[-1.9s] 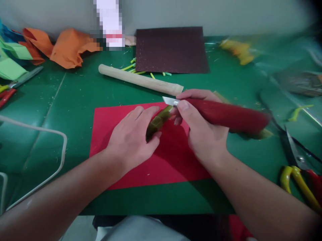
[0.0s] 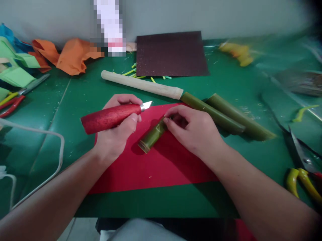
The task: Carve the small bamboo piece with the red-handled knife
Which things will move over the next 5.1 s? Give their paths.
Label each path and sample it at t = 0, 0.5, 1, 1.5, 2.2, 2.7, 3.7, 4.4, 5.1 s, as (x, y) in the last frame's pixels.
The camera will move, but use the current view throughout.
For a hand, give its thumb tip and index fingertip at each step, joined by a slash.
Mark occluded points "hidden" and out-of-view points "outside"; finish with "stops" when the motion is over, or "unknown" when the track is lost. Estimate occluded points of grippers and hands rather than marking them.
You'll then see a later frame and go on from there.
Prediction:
red-handled carving knife: (116, 116) (125, 114) (130, 104) (131, 104) (135, 105) (135, 107) (130, 110) (128, 114) (124, 117)
small green bamboo piece: (154, 134) (157, 135) (148, 141) stops
left hand: (140, 111)/(139, 105) (155, 107)/(152, 120) (153, 108)/(149, 119) (154, 110)/(151, 121) (156, 111)/(151, 120) (156, 114)/(152, 121) (154, 116)/(153, 127) (153, 120)/(151, 129) (149, 122)/(150, 130)
right hand: (167, 120)/(165, 118) (169, 118)/(166, 116) (158, 122)/(155, 120) (158, 122)/(155, 119) (159, 115)/(156, 118) (152, 112)/(157, 118) (150, 107)/(156, 118) stops

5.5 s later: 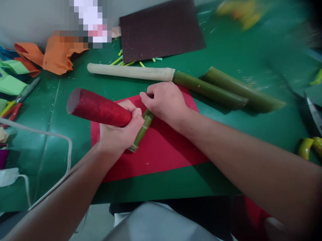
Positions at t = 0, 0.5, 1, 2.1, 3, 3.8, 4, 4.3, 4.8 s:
red-handled carving knife: (106, 112) (102, 118) (104, 118) (83, 114) (96, 111) (105, 109) (100, 110) (97, 117) (109, 107)
small green bamboo piece: (143, 127) (143, 127) (144, 128) (143, 112) (144, 123) (145, 124) (144, 123) (143, 119) (143, 119)
left hand: (138, 112)/(138, 124) (136, 115)/(137, 127) (136, 115)/(136, 126) (117, 101)/(122, 112) (125, 102)/(128, 111) (135, 106)/(135, 116) (132, 103)/(134, 115) (132, 104)/(133, 115) (136, 103)/(135, 115)
right hand: (142, 94)/(150, 104) (142, 93)/(150, 103) (142, 94)/(151, 104) (150, 119)/(141, 108) (139, 126)/(144, 109) (141, 127)/(135, 113) (141, 126)/(138, 114) (145, 123)/(143, 122) (142, 124)/(140, 120)

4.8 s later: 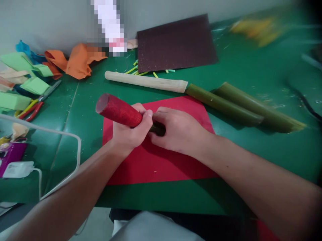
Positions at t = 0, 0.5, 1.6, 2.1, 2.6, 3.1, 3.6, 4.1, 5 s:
red-handled carving knife: (124, 114) (124, 113) (125, 111) (124, 111) (123, 112) (124, 114) (93, 117) (99, 115) (120, 108)
small green bamboo piece: (154, 127) (153, 128) (154, 127) (153, 127) (153, 127) (153, 127) (152, 120) (151, 124) (149, 127)
left hand: (150, 112)/(148, 124) (149, 113)/(148, 125) (149, 113)/(149, 123) (149, 114)/(148, 125) (148, 111)/(147, 122) (148, 115)/(146, 128) (123, 103)/(130, 118) (126, 103)/(131, 115) (144, 104)/(142, 115)
right hand: (152, 131)/(150, 127) (153, 131)/(149, 125) (152, 133)/(147, 129) (152, 133)/(148, 129) (152, 132)/(148, 129) (153, 132)/(151, 131) (152, 125)/(139, 106) (147, 128)/(142, 106) (144, 138)/(147, 109)

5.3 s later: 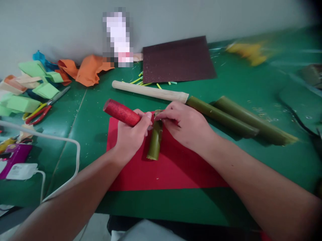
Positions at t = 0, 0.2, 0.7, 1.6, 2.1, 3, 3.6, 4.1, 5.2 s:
red-handled carving knife: (127, 116) (127, 119) (128, 120) (136, 126) (134, 125) (135, 130) (134, 126) (132, 129) (127, 135)
small green bamboo piece: (156, 136) (155, 136) (154, 138) (158, 141) stops
left hand: (150, 112)/(147, 123) (152, 113)/(149, 125) (153, 116)/(151, 127) (160, 123)/(156, 132) (160, 123)/(157, 132) (161, 125)/(159, 133) (158, 126)/(158, 135) (156, 127)/(157, 137) (154, 131)/(153, 143)
right hand: (166, 118)/(156, 119) (162, 120)/(154, 120) (161, 119)/(158, 122) (160, 118)/(162, 123) (161, 115)/(164, 122) (160, 115)/(163, 122) (160, 115)/(161, 122) (160, 115)/(161, 122) (161, 115)/(164, 121)

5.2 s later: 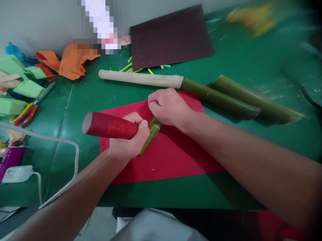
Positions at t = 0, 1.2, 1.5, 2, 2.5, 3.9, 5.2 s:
red-handled carving knife: (116, 128) (120, 134) (87, 133) (107, 109) (113, 108) (115, 106) (113, 103)
small green bamboo piece: (152, 131) (155, 128) (150, 126) (147, 123) stops
left hand: (145, 121)/(145, 134) (147, 127)/(145, 135) (122, 117)/(130, 126) (130, 102)/(133, 113) (136, 104)/(135, 117) (137, 104)/(136, 115) (136, 103)/(134, 117)
right hand: (154, 103)/(157, 109) (166, 129)/(153, 125) (159, 128)/(155, 124) (149, 130)/(147, 122) (150, 130)/(146, 122) stops

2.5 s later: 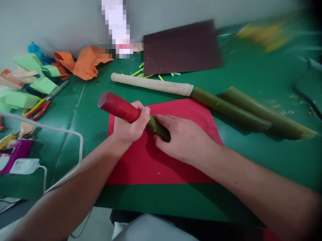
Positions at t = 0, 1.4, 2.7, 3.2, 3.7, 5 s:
red-handled carving knife: (125, 110) (127, 109) (126, 106) (125, 107) (114, 112) (133, 116)
small green bamboo piece: (157, 127) (158, 127) (157, 126) (157, 127) (165, 115) (158, 133)
left hand: (148, 108)/(145, 120) (148, 108)/(146, 119) (147, 108)/(144, 120) (148, 108)/(146, 120) (144, 101)/(145, 115) (162, 112)/(155, 123)
right hand: (158, 134)/(154, 126) (159, 134)/(155, 125) (158, 133)/(154, 124) (159, 133)/(154, 126) (165, 124)/(161, 99) (175, 121)/(163, 118)

